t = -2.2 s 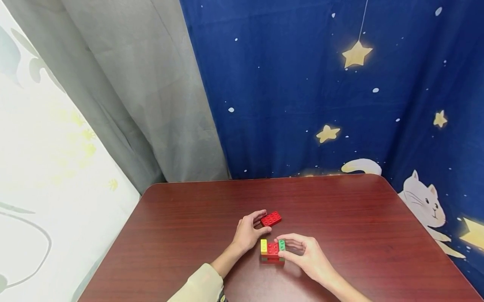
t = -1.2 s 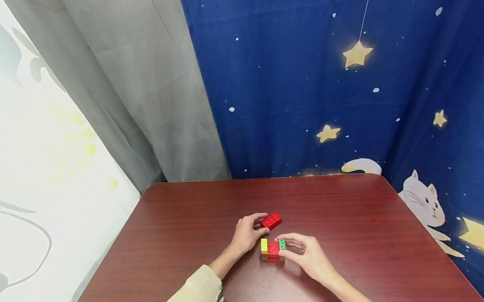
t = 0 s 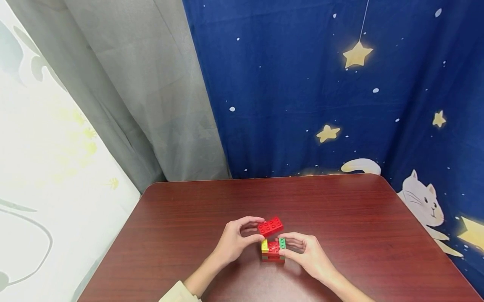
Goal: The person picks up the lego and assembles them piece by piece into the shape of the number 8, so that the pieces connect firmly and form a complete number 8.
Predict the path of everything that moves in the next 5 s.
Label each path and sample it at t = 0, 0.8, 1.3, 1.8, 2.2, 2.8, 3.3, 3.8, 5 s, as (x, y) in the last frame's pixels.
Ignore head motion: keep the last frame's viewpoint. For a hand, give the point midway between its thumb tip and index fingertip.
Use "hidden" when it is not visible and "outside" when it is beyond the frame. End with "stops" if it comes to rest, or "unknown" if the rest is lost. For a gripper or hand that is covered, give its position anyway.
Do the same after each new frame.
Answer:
red lego brick: (271, 226) (272, 237) stops
left hand: (261, 231) (262, 239) stops

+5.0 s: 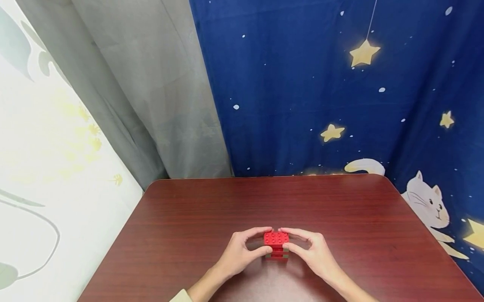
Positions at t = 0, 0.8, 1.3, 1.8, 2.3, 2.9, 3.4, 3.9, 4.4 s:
right hand: (277, 238) (278, 239) (278, 240) (278, 240) (280, 240) (282, 244) stops

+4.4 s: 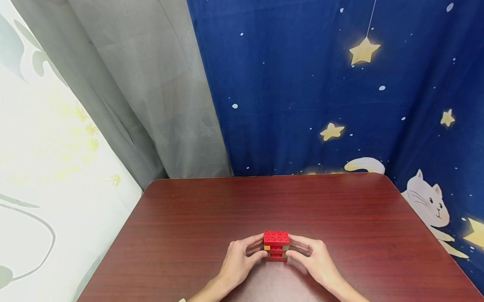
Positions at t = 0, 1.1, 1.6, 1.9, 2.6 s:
red lego brick: (277, 237) (275, 221) (274, 217) stops
red, green and yellow lego assembly: (276, 253) (276, 240) (276, 235) stops
left hand: (263, 245) (263, 232) stops
right hand: (282, 245) (281, 232) (280, 230) stops

